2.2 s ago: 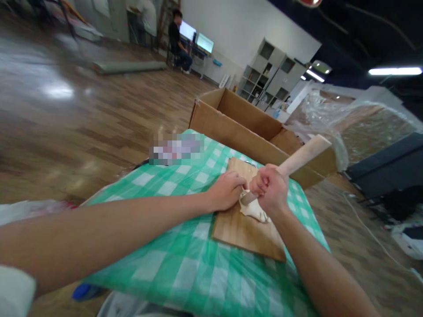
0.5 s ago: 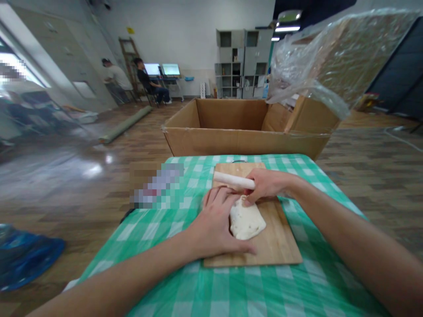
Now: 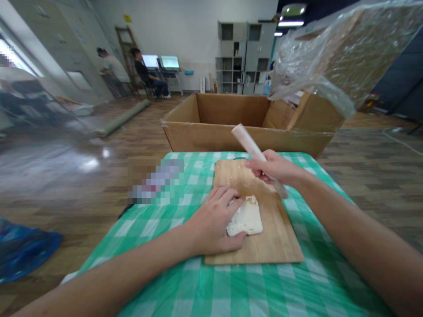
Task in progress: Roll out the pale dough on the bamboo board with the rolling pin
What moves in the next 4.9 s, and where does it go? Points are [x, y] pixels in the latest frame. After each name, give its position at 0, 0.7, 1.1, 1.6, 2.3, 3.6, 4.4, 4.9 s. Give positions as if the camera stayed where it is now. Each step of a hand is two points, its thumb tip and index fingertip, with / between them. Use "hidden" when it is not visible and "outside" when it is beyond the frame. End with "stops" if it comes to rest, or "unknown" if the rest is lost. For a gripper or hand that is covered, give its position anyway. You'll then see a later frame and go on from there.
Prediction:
wooden rolling pin: [260, 160] [265, 149] [261, 154] [262, 150] [258, 162] [328, 159] [307, 161] [269, 183]
pale dough: [245, 217] [243, 220] [250, 219] [248, 217] [244, 222] [251, 208] [257, 204] [252, 204]
left hand: [243, 236]/[248, 203] [240, 234]/[249, 212] [243, 235]/[247, 223] [243, 240]/[249, 221] [234, 199]/[236, 202] [225, 215]/[238, 210] [253, 211]/[254, 183] [247, 204]/[240, 192]
right hand: [244, 169]/[259, 174] [245, 161]/[263, 171] [238, 170]/[255, 180] [240, 159]/[257, 172] [236, 176]/[251, 186] [301, 156]/[310, 171] [285, 161]/[295, 179] [258, 202]/[265, 194]

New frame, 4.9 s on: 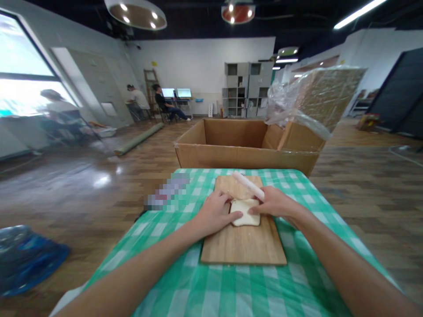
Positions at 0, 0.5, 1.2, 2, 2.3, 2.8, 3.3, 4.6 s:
wooden rolling pin: [260, 195] [260, 192] [259, 192] [251, 195] [244, 207] [243, 206] [243, 200] [244, 198]
pale dough: [245, 212] [241, 208] [242, 211] [240, 218] [235, 222] [242, 220] [242, 214] [244, 212]
left hand: [241, 213]/[236, 202] [237, 207]/[237, 198] [237, 203]/[241, 203] [231, 203]/[232, 195] [221, 198]/[224, 186] [236, 204]/[233, 196] [238, 194]/[235, 192] unknown
right hand: [251, 212]/[258, 205] [246, 205]/[252, 198] [245, 203]/[251, 196] [244, 204]/[252, 205] [236, 212]/[240, 206] [246, 199]/[246, 200] [247, 191]/[246, 189] [247, 194]/[248, 185]

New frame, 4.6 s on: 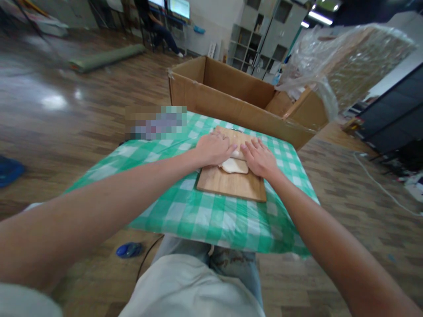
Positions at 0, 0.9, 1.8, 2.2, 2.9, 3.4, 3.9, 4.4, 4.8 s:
wooden rolling pin: [237, 153] [237, 162] [236, 152] [238, 162] [239, 174] [235, 174] [237, 174] [238, 179] [268, 158]
right hand: [243, 148]/[244, 143] [243, 163]/[244, 148] [239, 146]/[241, 139] [238, 171]/[245, 151] [250, 184]/[247, 168] [240, 157]/[237, 152] [246, 165]/[245, 154] [246, 186]/[247, 169] [277, 173]/[276, 174]

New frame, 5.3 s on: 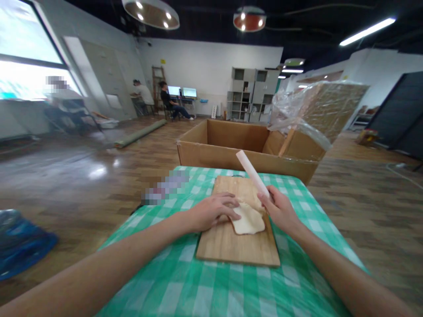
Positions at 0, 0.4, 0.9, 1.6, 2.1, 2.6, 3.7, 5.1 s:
wooden rolling pin: [259, 184] [244, 202] [241, 207] [241, 199] [241, 200] [241, 212] [241, 199] [235, 196]
left hand: [227, 214]/[239, 221] [214, 184]/[216, 181] [234, 202]/[231, 197] [230, 189]/[227, 192] [232, 194]/[230, 190] [242, 222]/[230, 202] [238, 192]/[233, 190] [226, 191]/[227, 185]
right hand: [259, 193]/[262, 198] [254, 208]/[258, 213] [249, 203]/[246, 196] [247, 191]/[245, 189] [249, 195]/[249, 188] [251, 219]/[252, 198] [244, 192]/[246, 192] unknown

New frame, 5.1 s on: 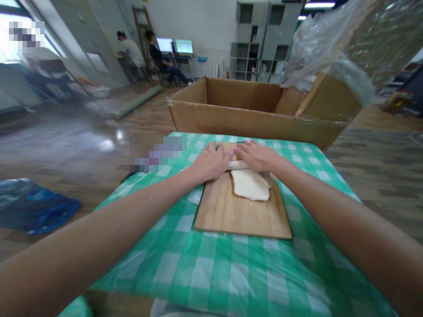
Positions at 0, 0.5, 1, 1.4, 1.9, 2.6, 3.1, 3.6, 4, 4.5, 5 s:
wooden rolling pin: [239, 165] [259, 178] [257, 173] [242, 164] [241, 165] [244, 179] [246, 167] [245, 169] [247, 185] [245, 168] [245, 164]
left hand: [227, 159]/[229, 153] [232, 172]/[231, 163] [233, 171]/[226, 163] [228, 160]/[231, 157] [229, 159]/[229, 156] [238, 183]/[228, 168] [240, 156]/[232, 153] [238, 165]/[231, 156] [242, 204]/[233, 176] [242, 157]/[230, 157] unknown

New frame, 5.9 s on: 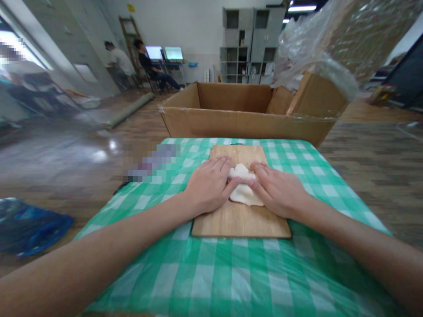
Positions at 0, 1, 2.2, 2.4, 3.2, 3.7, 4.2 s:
wooden rolling pin: [242, 176] [243, 169] [240, 182] [248, 187] [242, 182] [240, 182] [249, 197]
left hand: [240, 179]/[233, 162] [242, 164]/[230, 153] [247, 205]/[231, 174] [255, 216]/[240, 179] [251, 211]/[234, 181] [235, 190]/[228, 173] [246, 208]/[231, 179]
right hand: [249, 182]/[250, 167] [250, 167]/[251, 157] [239, 167]/[236, 165] [255, 181]/[251, 168] [241, 166]/[240, 157] [245, 171]/[244, 167] [260, 213]/[258, 177]

